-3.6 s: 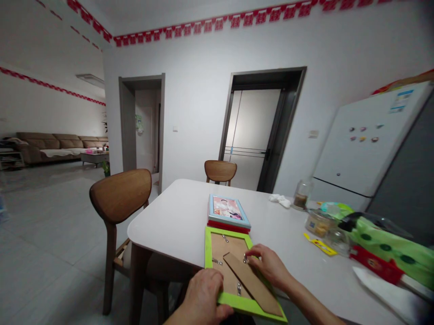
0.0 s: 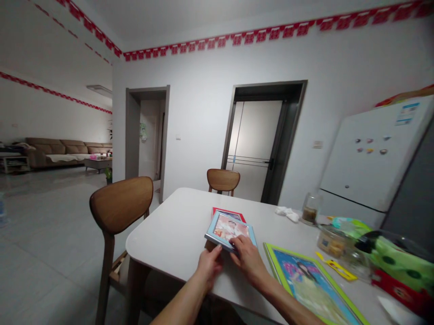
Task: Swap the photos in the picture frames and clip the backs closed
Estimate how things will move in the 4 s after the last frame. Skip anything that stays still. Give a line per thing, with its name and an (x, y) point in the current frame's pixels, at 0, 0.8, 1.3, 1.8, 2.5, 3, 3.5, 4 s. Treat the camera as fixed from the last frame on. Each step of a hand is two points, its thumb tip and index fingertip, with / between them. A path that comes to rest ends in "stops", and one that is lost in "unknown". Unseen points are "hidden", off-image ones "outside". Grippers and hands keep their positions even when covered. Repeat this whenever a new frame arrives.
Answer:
light blue picture frame: (231, 231) (246, 294) (242, 291) stops
brown backing board with stand: hidden (247, 293) (242, 289) (243, 289) (242, 289) (239, 293) (238, 288) (238, 286)
left hand: (223, 244)/(222, 245) outside outside (222, 297)/(216, 264) (218, 294)/(214, 264) (218, 296)/(215, 265) (218, 294)/(214, 263) (219, 291)/(217, 264)
right hand: (235, 253)/(230, 246) (275, 300)/(259, 283) (271, 298)/(262, 289) (261, 281)/(256, 283) (221, 273)/(220, 275) (231, 257)/(228, 254) (248, 319)/(238, 304) (249, 302)/(240, 280)

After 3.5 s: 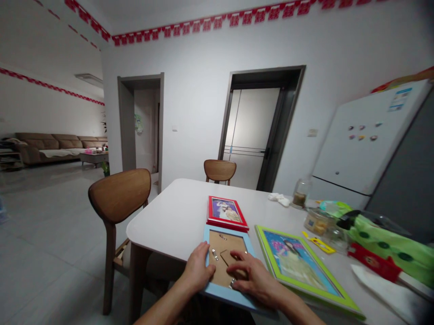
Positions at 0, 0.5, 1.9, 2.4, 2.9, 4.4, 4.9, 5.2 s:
light blue picture frame: (231, 265) (232, 263) (240, 262) (241, 263) (239, 266) (243, 270) (240, 267) (240, 265)
brown backing board with stand: (229, 261) (229, 259) (178, 242) stops
pink photo with cream printed reverse: hidden hidden (239, 260) (216, 234) (204, 253) (247, 259) (236, 259) (236, 262)
left hand: (212, 267)/(208, 243) (212, 265)/(212, 243) (207, 258)/(204, 239) (213, 250)/(213, 228) (186, 263)/(181, 248) (218, 270)/(214, 248) (230, 315)/(227, 275) (231, 312)/(228, 278)
right hand: (237, 286)/(229, 274) (238, 272)/(232, 256) (261, 269)/(252, 269) (258, 264)/(255, 258) (263, 270)/(264, 261) (259, 253)/(249, 243) (249, 251)/(245, 247) (246, 258)/(249, 255)

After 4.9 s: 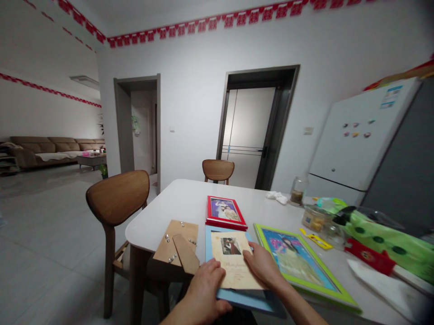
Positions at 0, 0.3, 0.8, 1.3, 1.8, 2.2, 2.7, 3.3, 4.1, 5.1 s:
light blue picture frame: (238, 265) (238, 264) (241, 263) (241, 263) (244, 266) (232, 263) (223, 257) (226, 258) (225, 261) (223, 267)
brown backing board with stand: (178, 244) (178, 244) (181, 244) (208, 250) (243, 264) (232, 261) (223, 255) (226, 257) (225, 259) (222, 267)
left hand: (230, 314)/(226, 275) (230, 311)/(227, 278) (168, 268)/(174, 244) (198, 267)/(200, 251) (241, 299)/(236, 276) (222, 312)/(221, 278) (218, 299)/(213, 280) (215, 297)/(211, 279) (216, 298)/(211, 279) (216, 317)/(212, 291)
right hand: (248, 250)/(244, 246) (245, 257)/(248, 254) (193, 264)/(196, 254) (226, 268)/(218, 250) (262, 291)/(257, 281) (250, 286)/(242, 275) (227, 290)/(218, 278) (242, 255)/(238, 257) (235, 250)/(233, 253) (217, 236)/(216, 241)

